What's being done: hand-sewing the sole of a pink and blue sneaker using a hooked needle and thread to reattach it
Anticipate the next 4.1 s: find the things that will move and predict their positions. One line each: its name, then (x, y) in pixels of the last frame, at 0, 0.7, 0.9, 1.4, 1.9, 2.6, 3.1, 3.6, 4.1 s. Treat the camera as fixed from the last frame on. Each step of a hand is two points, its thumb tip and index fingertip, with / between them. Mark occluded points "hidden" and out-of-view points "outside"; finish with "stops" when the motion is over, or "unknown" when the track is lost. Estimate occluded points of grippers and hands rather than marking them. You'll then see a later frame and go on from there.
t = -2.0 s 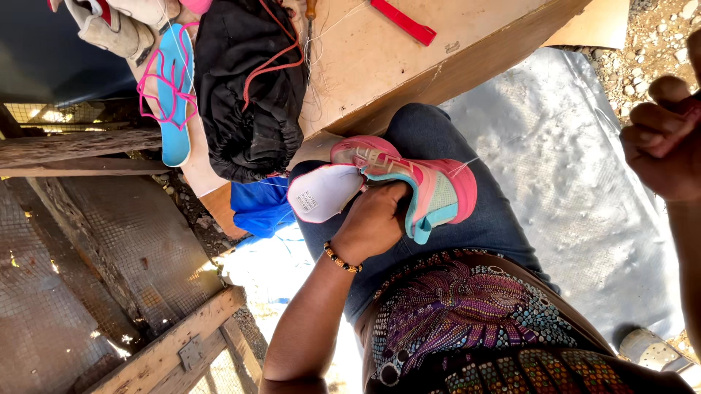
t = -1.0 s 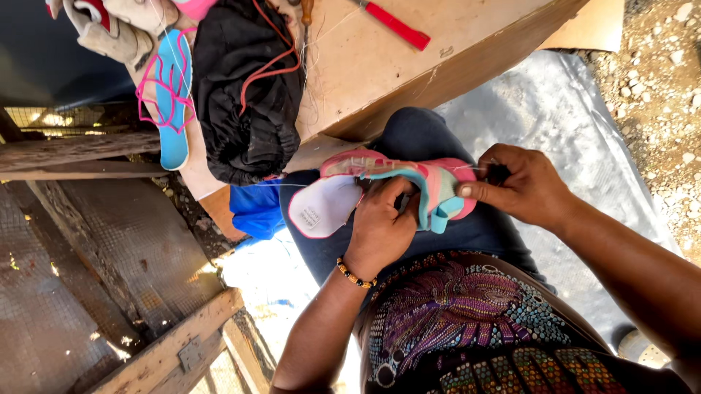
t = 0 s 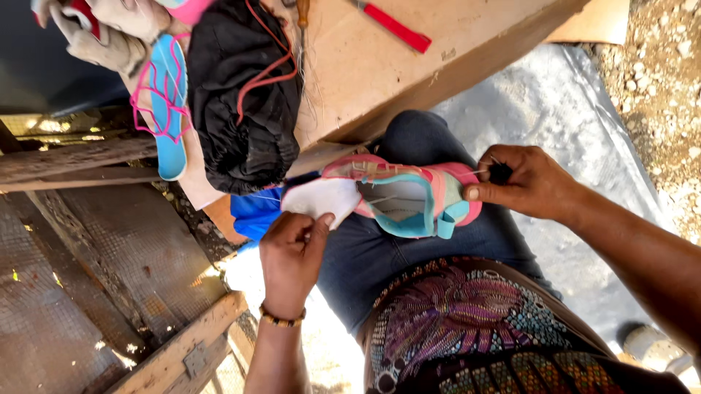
pink and blue sneaker: (399, 197) (405, 194) (401, 191) (398, 190) (383, 191) (367, 195) (384, 206) (381, 207) (378, 228)
hooked needle with red handle: (498, 172) (508, 198) (506, 201) (501, 204) (489, 192) (474, 175) (481, 173) (480, 168) (473, 173)
white sewing thread: (372, 201) (463, 171) (463, 171) (463, 171) (463, 171) (463, 171) (394, 205) (375, 189) (297, 227)
left hand: (327, 216)/(312, 227) (450, 237)/(419, 236) (449, 236)/(439, 227) (449, 237)/(438, 227) (451, 240)/(427, 240) (404, 217)/(403, 193) (376, 204)/(378, 205) (361, 199)/(365, 191) (366, 209)/(366, 200)
right hand: (470, 189)/(484, 177) (497, 208)/(471, 184) (494, 210)/(469, 189) (496, 207)/(472, 191) (482, 214)/(488, 204) (473, 191)/(468, 175) (480, 188)/(485, 170) (478, 184)/(487, 170) (469, 186)/(468, 172)

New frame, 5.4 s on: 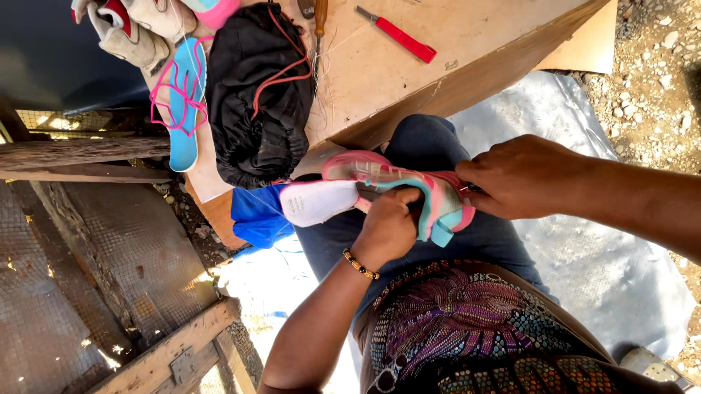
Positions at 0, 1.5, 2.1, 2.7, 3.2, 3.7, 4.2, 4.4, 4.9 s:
pink and blue sneaker: (396, 184) (402, 202) (401, 195) (401, 195) (401, 195) (392, 186) stops
hooked needle with red handle: (471, 190) (495, 181) (502, 172) (640, 75) (494, 175) (474, 159) stops
white sewing thread: (367, 195) (342, 227) (380, 196) (378, 197) (367, 193) stops
left hand: (415, 213)/(426, 213) (301, 229)/(300, 213) (407, 267)/(346, 206) (293, 211)/(337, 157) (280, 107)/(330, 79) (319, 75)/(362, 75) (336, 45)/(365, 76) (339, 44)/(366, 78) (346, 53)/(365, 80)
right hand: (467, 196)/(480, 179) (478, 194)/(471, 175) (499, 178)/(483, 165) (649, 42)/(631, 46) (480, 169)/(469, 156) (461, 153)/(449, 143) (467, 156)/(450, 146) stops

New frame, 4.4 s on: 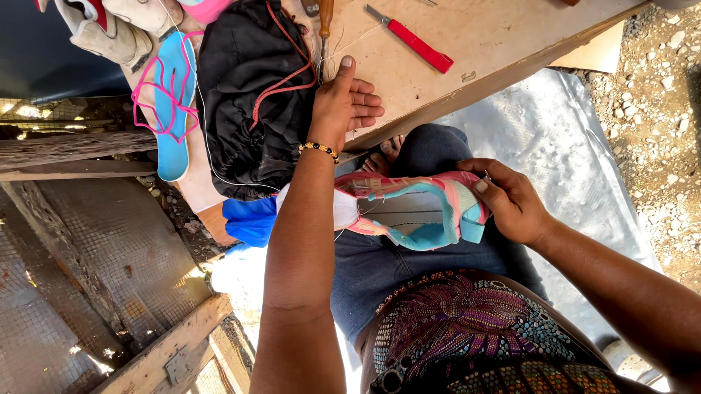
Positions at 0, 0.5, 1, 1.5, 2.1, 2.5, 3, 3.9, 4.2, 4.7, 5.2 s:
pink and blue sneaker: (403, 208) (404, 206) (403, 209) (406, 196) (411, 200) (419, 204) (414, 211) (407, 210) (411, 210) stops
hooked needle with red handle: (489, 181) (489, 181) (498, 171) (502, 174) (557, 208) (515, 187) (509, 184) (515, 193) stops
white sewing thread: (370, 208) (370, 206) (367, 208) (364, 212) (489, 193) (436, 221) (408, 216) (374, 222) stops
left hand: (347, 57)/(373, 90) (353, 64)/(371, 91) (364, 82)/(369, 88) (426, 230)/(423, 206) (434, 220)/(435, 225) (425, 233)/(432, 225) (386, 220)/(365, 236) (241, 154)/(319, 102) (308, 143)/(356, 120) (333, 145)/(358, 148) (300, 138)/(354, 116)
right hand: (479, 180)/(460, 166) (478, 181)/(460, 166) (486, 177)/(475, 164) (489, 190)/(460, 164) (547, 189)/(551, 184) (480, 204)/(489, 174) (480, 204)/(495, 194) (488, 190)/(485, 188) stops

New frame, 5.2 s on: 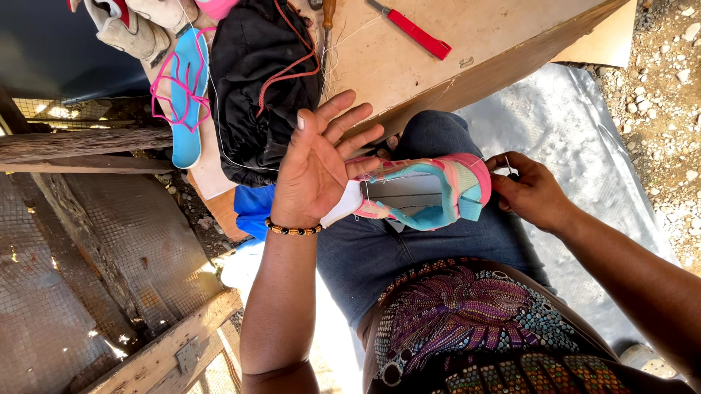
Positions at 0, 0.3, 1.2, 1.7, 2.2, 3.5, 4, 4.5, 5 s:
pink and blue sneaker: (412, 192) (410, 193) (413, 190) (450, 170) stops
hooked needle with red handle: (513, 176) (512, 177) (515, 175) (524, 163) (468, 238) (428, 203) (423, 202) (419, 209) (414, 209)
white sewing thread: (368, 189) (367, 190) (367, 190) (355, 211) (285, 173) stops
left hand: (298, 112)/(352, 95) (311, 111)/(351, 130) (321, 146)/(354, 150) (333, 161)/(382, 145) (293, 128)/(370, 91) (285, 147)/(378, 88) (296, 162)/(383, 107) (283, 181)/(377, 115) (299, 179)/(383, 126)
right hand: (484, 176)/(484, 171) (483, 177)/(483, 171) (501, 173)/(480, 167) (497, 163)/(492, 143) (440, 253)/(409, 195) (388, 202)/(406, 212) (381, 206)/(394, 203) (382, 216)/(385, 215) (376, 210)/(382, 217)

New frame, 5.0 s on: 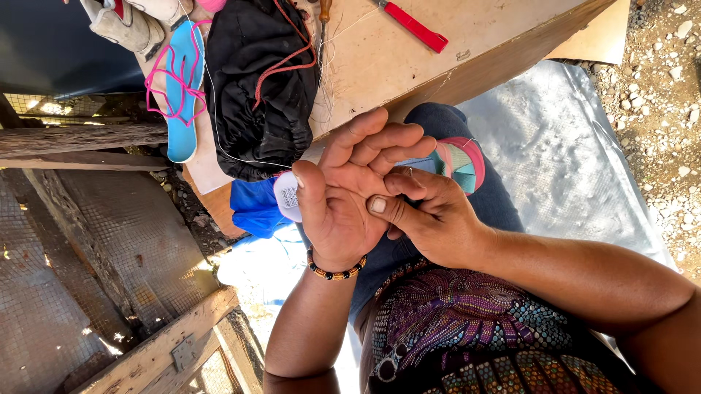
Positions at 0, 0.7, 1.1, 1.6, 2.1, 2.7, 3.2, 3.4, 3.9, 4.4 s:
pink and blue sneaker: (447, 162) (447, 162) (405, 170) (402, 176) (401, 176) (401, 174) (398, 171) stops
hooked needle with red handle: (412, 200) (512, 199) (516, 170) (514, 178) (509, 178) (506, 177) (492, 174) (484, 168) (476, 171) (478, 160)
left hand: (297, 168)/(381, 114) (365, 177)/(356, 143) (461, 208)/(434, 195) (464, 221)/(455, 192) (461, 228)/(446, 190) (458, 227)/(446, 189) (456, 221)/(448, 189) (455, 219)/(448, 188) (453, 219)/(444, 194) (449, 224)/(439, 187)
right hand: (374, 201)/(380, 208) (475, 210)/(446, 172) (483, 174)/(475, 150) (503, 185)/(485, 170) (496, 183)/(470, 165) (497, 180)/(469, 168) (489, 177)/(485, 170) (487, 175)/(483, 171) (468, 176)/(466, 170) (474, 181)/(460, 165)

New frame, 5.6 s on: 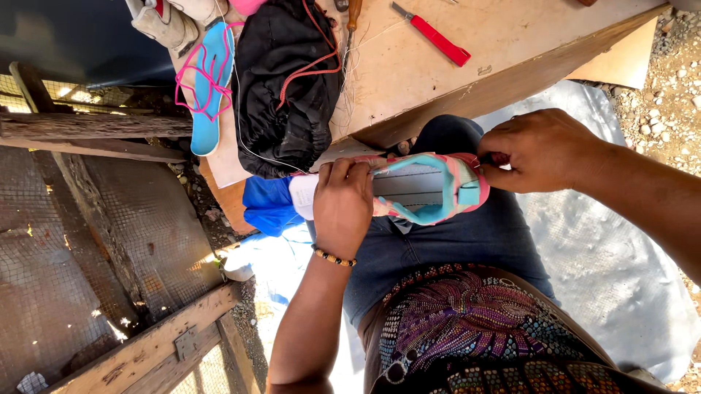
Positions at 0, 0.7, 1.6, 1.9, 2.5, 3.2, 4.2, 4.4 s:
hooked needle with red handle: (493, 160) (493, 165) (479, 170) (481, 171) (484, 168) (481, 170) (505, 161) (531, 166)
white sewing thread: (298, 169) (368, 211) (353, 224) (345, 226) (324, 224) (318, 174) (380, 192) (485, 165)
left hand: (370, 173)/(368, 172) (342, 221)/(346, 217) (328, 216)/(330, 204) (311, 236)/(306, 222) (402, 199)/(399, 201) (429, 203)/(441, 193) (439, 190)/(431, 193) (434, 196)/(429, 205)
right hand: (486, 172)/(498, 165) (484, 178)/(490, 166) (476, 178)/(494, 166) (478, 176)/(497, 165) (479, 175)/(496, 164) (479, 179)/(495, 165) (478, 182)/(509, 171) (513, 161)/(509, 175)

